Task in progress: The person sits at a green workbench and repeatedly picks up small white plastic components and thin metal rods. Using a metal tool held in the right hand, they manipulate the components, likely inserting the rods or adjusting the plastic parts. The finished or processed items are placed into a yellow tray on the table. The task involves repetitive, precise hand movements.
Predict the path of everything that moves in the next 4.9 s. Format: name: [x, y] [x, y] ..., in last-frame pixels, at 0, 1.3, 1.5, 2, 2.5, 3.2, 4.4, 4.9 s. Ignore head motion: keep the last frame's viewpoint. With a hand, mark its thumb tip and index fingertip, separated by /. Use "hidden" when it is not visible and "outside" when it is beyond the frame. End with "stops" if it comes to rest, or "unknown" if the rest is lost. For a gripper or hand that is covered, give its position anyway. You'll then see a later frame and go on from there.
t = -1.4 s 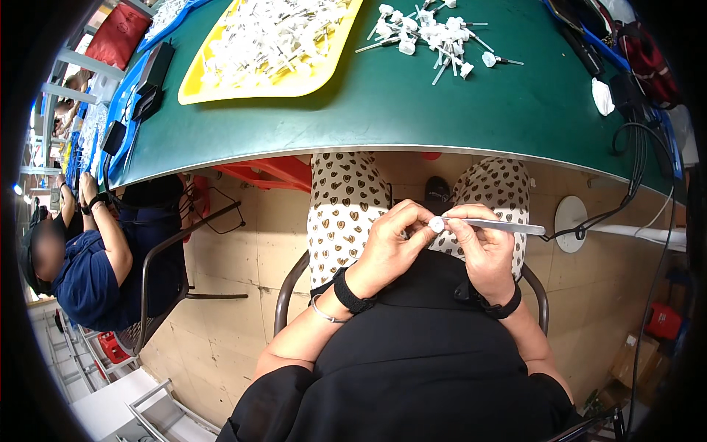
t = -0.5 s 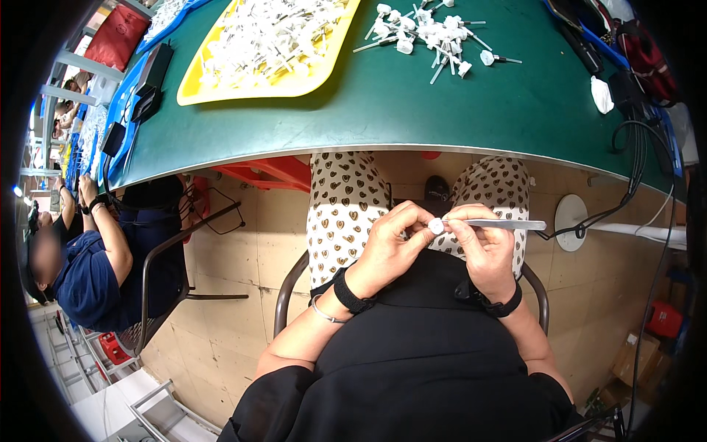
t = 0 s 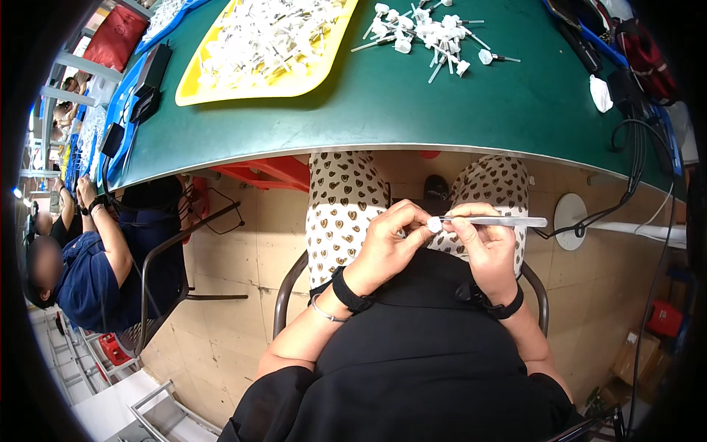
metal tweezers: [495, 221] [493, 223] [495, 222] [492, 230] [494, 232] [492, 231] [493, 232] [486, 240]

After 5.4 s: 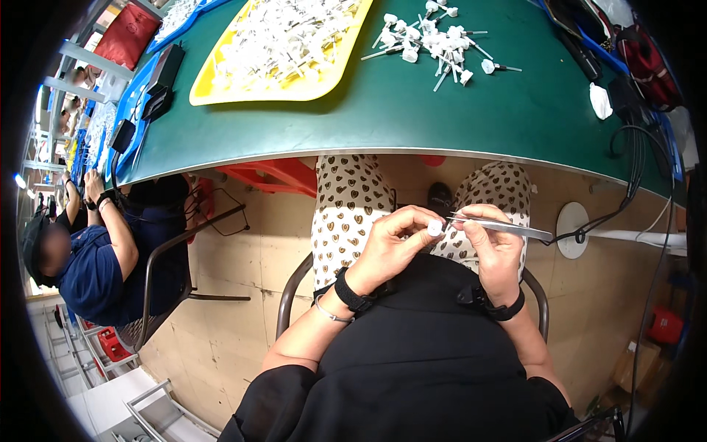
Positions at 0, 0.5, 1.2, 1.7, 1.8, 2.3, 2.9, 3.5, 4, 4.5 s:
metal tweezers: [500, 227] [509, 222] [514, 216] [516, 211] [518, 210] [520, 217] [502, 230] [500, 228] [500, 228] [495, 236]
white plastic component with rod: [465, 76] [465, 76] [465, 76] [462, 111] [461, 119] [453, 166] [445, 226] stops
left hand: [434, 232]/[436, 226] [419, 228]/[432, 220] [426, 52]/[432, 32] [452, 82]/[449, 74] [456, 71]/[451, 64] [452, 172]/[457, 150] [445, 231]/[444, 223] stops
right hand: [463, 226]/[462, 212] [474, 218]/[473, 204] [480, 209]/[476, 198] [490, 205]/[484, 194] [490, 204]/[484, 194] [492, 212]/[487, 197] [460, 228]/[459, 218] [459, 225]/[457, 216] [459, 224]/[458, 218] [456, 227]/[455, 223]

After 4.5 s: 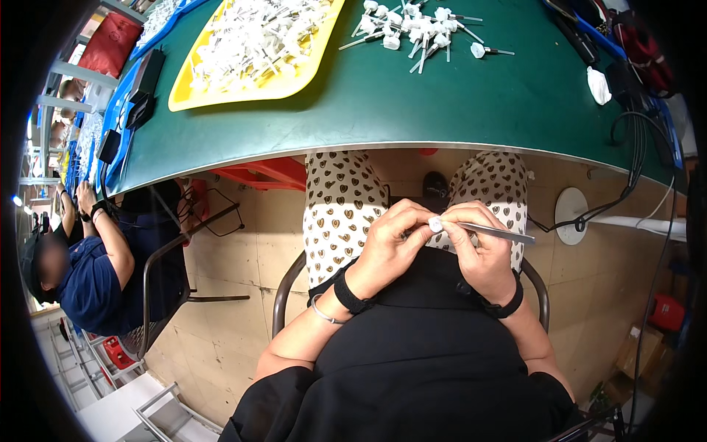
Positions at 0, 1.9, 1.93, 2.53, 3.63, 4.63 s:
metal tweezers: [490, 231] [495, 231] [495, 231] [495, 237] [493, 229] [505, 211]
white plastic component with rod: [435, 224] [435, 222] [435, 223] [435, 220] [436, 223] [418, 209]
left hand: [435, 228]/[434, 221] [436, 227]/[435, 221] [436, 227]/[435, 221] [433, 225]/[434, 218] [434, 227]/[436, 220] [419, 212]/[422, 202]
right hand: [448, 222]/[448, 218] [450, 223]/[449, 220] [449, 224]/[449, 220] [447, 228]/[448, 219] [445, 223]/[444, 218] [466, 210]/[463, 197]

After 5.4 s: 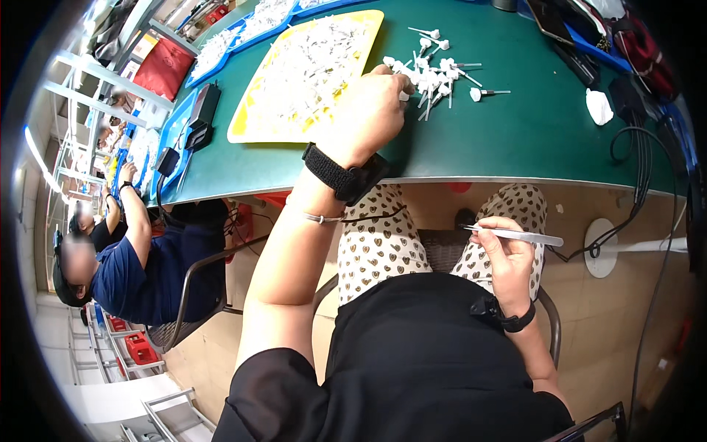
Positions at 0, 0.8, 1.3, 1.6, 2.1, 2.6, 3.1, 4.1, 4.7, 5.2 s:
metal tweezers: [515, 235] [516, 230] [502, 240] [501, 237] [493, 243] [492, 242] [492, 243] [493, 240] [495, 242] [490, 249]
white plastic component with rod: [403, 96] [441, 182] [450, 242] [444, 231] [437, 238] [439, 240] [441, 242] stops
left hand: [400, 97]/[408, 88] [438, 186]/[442, 169] [450, 243]/[453, 234] [446, 243]/[445, 233] [440, 244]/[438, 237] [436, 245]/[434, 240] [438, 246]/[434, 244] stops
right hand: [480, 232]/[478, 223] [499, 229]/[492, 222] [484, 240]/[476, 231] [479, 238]/[473, 226] [455, 245]/[454, 234] [454, 242]/[453, 232] [455, 240]/[451, 232] [456, 239]/[452, 233] [452, 242]/[450, 238] [449, 244]/[446, 240]

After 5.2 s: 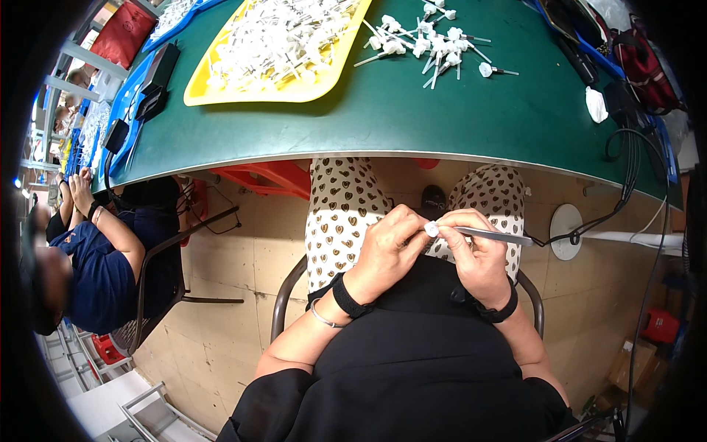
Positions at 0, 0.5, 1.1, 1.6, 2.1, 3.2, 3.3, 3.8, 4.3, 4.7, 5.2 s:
metal tweezers: [488, 234] [490, 229] [483, 245] [474, 244] [493, 235] [490, 227] [490, 227] [489, 229] [490, 227] [490, 228] [484, 239]
left hand: [428, 233]/[428, 227] [427, 228]/[426, 220] [431, 230]/[438, 215] [425, 230]/[431, 220] [432, 231]/[438, 218] [430, 231]/[438, 219] [430, 231]/[439, 219] [429, 232]/[434, 220] [430, 231]/[435, 222] stops
right hand: [444, 227]/[441, 223] [450, 228]/[451, 222] [438, 237]/[442, 225] [432, 239]/[436, 227] [448, 231]/[449, 217] [447, 224]/[445, 218] [448, 224]/[445, 218] [448, 225]/[445, 217] [449, 224]/[446, 216] [449, 224]/[445, 217] [444, 229]/[441, 225]

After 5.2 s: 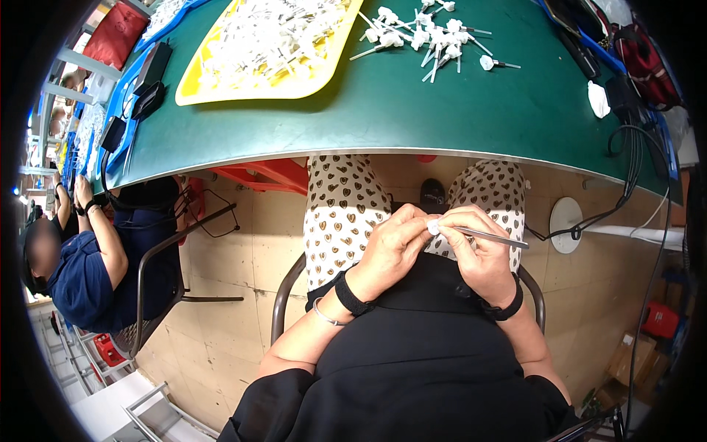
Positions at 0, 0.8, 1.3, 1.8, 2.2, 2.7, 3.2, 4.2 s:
metal tweezers: [486, 236] [491, 239] [492, 236] [494, 233] [494, 230] [496, 231] [488, 237] [501, 220]
white plastic component with rod: [433, 225] [434, 223] [436, 224] [436, 225] [436, 224] [438, 226] [435, 228] [323, 66]
left hand: [432, 231]/[440, 220] [433, 228]/[440, 217] [433, 230]/[441, 218] [433, 231]/[441, 219] [433, 231]/[442, 219] [435, 232]/[445, 220] [434, 234]/[443, 222] [336, 75]/[340, 59]
right hand: [446, 226]/[443, 222] [445, 230]/[444, 220] [446, 227]/[444, 217] [447, 227]/[445, 218] [449, 225]/[446, 218] [449, 226]/[448, 220] [445, 228]/[444, 226] [463, 221]/[460, 209]

